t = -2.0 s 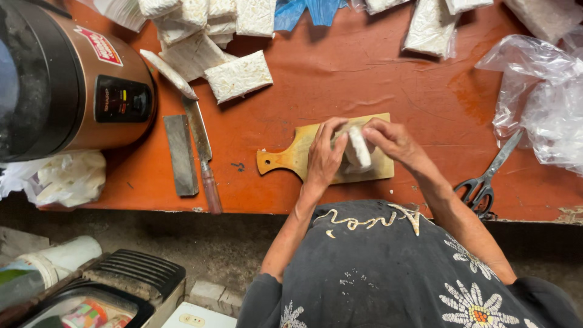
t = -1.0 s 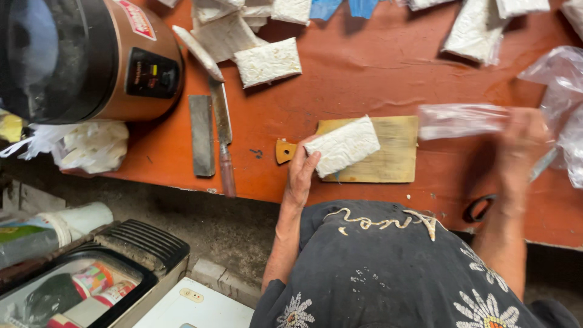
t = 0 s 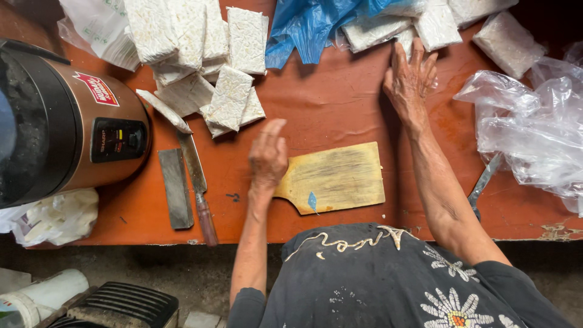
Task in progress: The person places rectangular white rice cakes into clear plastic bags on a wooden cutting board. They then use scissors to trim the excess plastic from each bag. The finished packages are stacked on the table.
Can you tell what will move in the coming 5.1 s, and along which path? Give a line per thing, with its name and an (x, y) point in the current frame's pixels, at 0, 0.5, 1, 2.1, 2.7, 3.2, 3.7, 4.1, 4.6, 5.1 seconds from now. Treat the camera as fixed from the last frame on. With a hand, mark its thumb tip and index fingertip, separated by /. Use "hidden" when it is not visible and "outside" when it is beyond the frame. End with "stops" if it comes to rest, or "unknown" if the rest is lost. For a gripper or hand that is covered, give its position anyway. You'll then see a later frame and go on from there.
white rectangular cake: (408, 47) (378, 144) (349, 181) (351, 181) (356, 168) (325, 161) (293, 175) (290, 171) (330, 160) (313, 119)
clear plastic bag: (410, 50) (378, 140) (346, 187) (344, 189) (349, 173) (312, 165) (281, 177) (276, 167) (332, 152) (418, 87)
left hand: (279, 140)/(281, 122) (373, 140)/(377, 131) (339, 177)/(341, 159) (342, 176)/(338, 157) (337, 168)/(337, 152) (280, 169)/(290, 154) (288, 178)/(271, 156) (265, 179)/(261, 166) (303, 173)/(296, 154) (284, 128)/(284, 113)
right hand: (388, 71)/(397, 40) (374, 170)/(383, 143) (376, 158)/(374, 145) (375, 155)/(369, 158) (365, 154)/(360, 159) (332, 165)/(328, 155) (307, 175)/(303, 169) (307, 154)/(305, 145) (356, 133)/(357, 134) (458, 96)/(456, 98)

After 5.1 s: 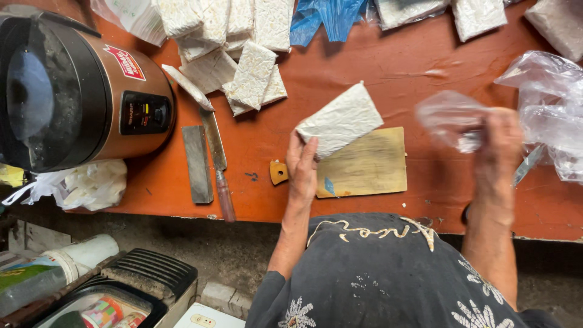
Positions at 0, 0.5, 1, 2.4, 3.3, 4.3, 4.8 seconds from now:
white rectangular cake: (340, 121) (244, 65) (248, 71) (248, 71) (248, 71) (248, 71) hidden
white rectangular cake: (479, 16) (479, 16) outside (409, 158) (344, 175) (301, 132) (248, 70)
clear plastic bag: (453, 119) (473, 138) stops
clear plastic bag: (479, 17) (479, 17) outside (409, 153) (355, 163) hidden hidden
left hand: (314, 139)/(314, 122) (230, 84)/(207, 74) (254, 92)/(229, 75) (398, 153)/(405, 136) (322, 175)/(317, 156) (283, 162)/(273, 138) (257, 106)/(259, 78)
right hand: (493, 114)/(491, 116) (539, 142)/(551, 130) (467, 21)/outside (419, 129)/(413, 131) (367, 162)/(371, 160) (559, 167)/(579, 143) (548, 96)/(560, 77)

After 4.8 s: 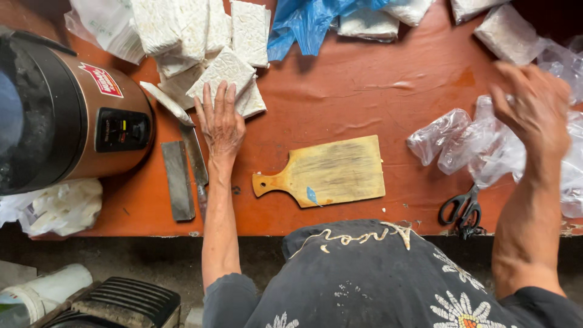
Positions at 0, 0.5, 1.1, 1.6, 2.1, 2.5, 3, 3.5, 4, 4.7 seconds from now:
white rectangular cake: (410, 10) (393, 4) (353, 122) (354, 166) (349, 169) (355, 174) (353, 172) (348, 159) (352, 169) (312, 190)
white rectangular cake: (369, 25) (367, 23) (358, 92) stops
clear plastic bag: (410, 10) (393, 4) (348, 119) (354, 162) (350, 164) (355, 172) (353, 169) (349, 151) (349, 170) (323, 180)
clear plastic bag: (366, 26) (364, 23) (354, 88) stops
left hand: (231, 112)/(231, 83) (300, 130)/(301, 109) (340, 121)/(341, 106) (348, 162)/(348, 141) (346, 157)/(344, 139) (350, 170)/(351, 150) (346, 161)/(349, 146) (336, 156)/(337, 142) (334, 162)/(336, 149) (291, 189)/(288, 171)
right hand: (497, 91)/(504, 75) (395, 18)/outside (356, 146)/(368, 115) (367, 131)/(362, 134) (365, 142)/(360, 142) (364, 145)/(362, 151) (362, 141)/(358, 142) (373, 149)/(369, 156) (357, 160)/(351, 152) (328, 167)/(330, 166)

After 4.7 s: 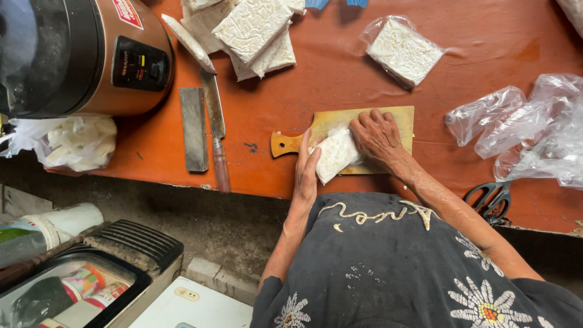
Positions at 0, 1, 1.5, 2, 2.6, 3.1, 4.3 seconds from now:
white rectangular cake: (335, 154) outside stops
white rectangular cake: (404, 52) (404, 52) (394, 38) (380, 125) (386, 136) (365, 140) (267, 66)
clear plastic bag: (400, 48) (400, 48) (389, 33) (385, 121) (392, 132) (376, 139) hidden
left hand: (314, 149)/(311, 131) (242, 40)/(248, 2) (358, 82)/(356, 66) (376, 109)/(375, 96) (381, 129)/(382, 113) (357, 123)/(369, 126) (255, 92)/(242, 70)
right hand: (356, 131)/(358, 130) (562, 136)/(568, 123) (392, 71)/(399, 34) (397, 104)/(404, 79) (414, 119)/(405, 125) (384, 137)/(380, 127) outside

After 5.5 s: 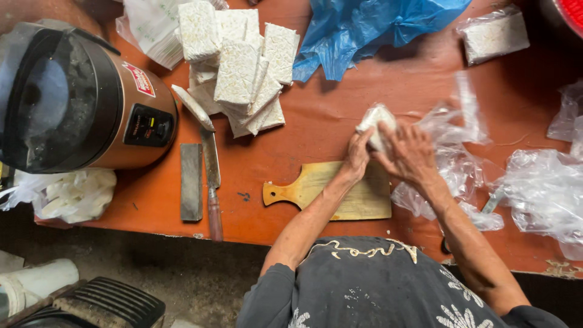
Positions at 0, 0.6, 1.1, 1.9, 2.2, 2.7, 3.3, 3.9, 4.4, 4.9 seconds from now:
white rectangular cake: (376, 126) (375, 164) (363, 179) (377, 207) (375, 200) (367, 212) (335, 209) (303, 205) (311, 176) (313, 150)
clear plastic bag: (376, 124) (379, 161) (366, 179) (383, 210) (383, 201) (371, 223) (344, 220) (385, 208) (402, 213) hidden
heap of clear plastic bags: (542, 187) (542, 187) (542, 187) (542, 187) (542, 187) (542, 187) (542, 187) (542, 187) (542, 187) (531, 128)
left hand: (370, 127)/(378, 121) (372, 147)/(369, 138) (363, 164)/(359, 149) (379, 196)/(376, 181) (375, 191)/(373, 177) (368, 199)/(373, 189) (329, 210)/(324, 188) (274, 217)/(283, 202) (292, 187)/(298, 171) (297, 163)/(297, 145)
right hand: (383, 155)/(388, 124) (433, 142)/(435, 127) (379, 163)/(377, 157) (390, 172)/(393, 172) (404, 188)/(400, 181) (392, 211)/(387, 196) (351, 204)/(357, 207) (413, 203)/(407, 201) (416, 203)/(413, 185) (540, 117)/(541, 101)

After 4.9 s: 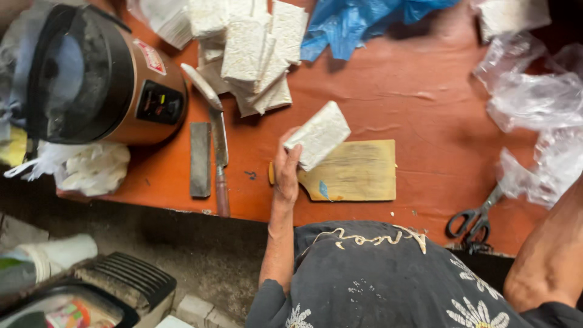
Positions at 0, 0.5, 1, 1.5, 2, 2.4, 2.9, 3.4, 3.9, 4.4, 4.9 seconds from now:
white rectangular cake: (317, 136) (223, 27) (216, 39) stops
white rectangular cake: (513, 15) (513, 15) outside (411, 94) (399, 103) (372, 127) (340, 190) (332, 195) (336, 204) (337, 209) (356, 196)
clear plastic bag: (510, 15) (510, 15) outside (405, 94) (398, 104) (372, 128) (341, 188) (333, 193) (340, 202) (339, 207) (358, 194)
heap of clear plastic bags: (542, 123) (580, 144) (549, 155) stops
left hand: (297, 144)/(299, 128) (235, 62)/(237, 31) (281, 106)/(281, 86) (388, 103)/(383, 89) (394, 94)/(397, 92) (351, 133)/(359, 120) (335, 183)/(341, 168) (330, 188)/(333, 168) (334, 197)/(340, 176) (336, 205)/(344, 185) (344, 196)/(351, 178)
right hand: (549, 110)/(551, 93) (497, 69)/(496, 60) (465, 14)/outside (421, 81)/(434, 59) (416, 91)/(424, 69) (390, 142)/(396, 122) (361, 174)/(357, 165) (346, 194)/(354, 176) (366, 182)/(368, 180) (360, 187)/(364, 186) (384, 189)/(375, 186)

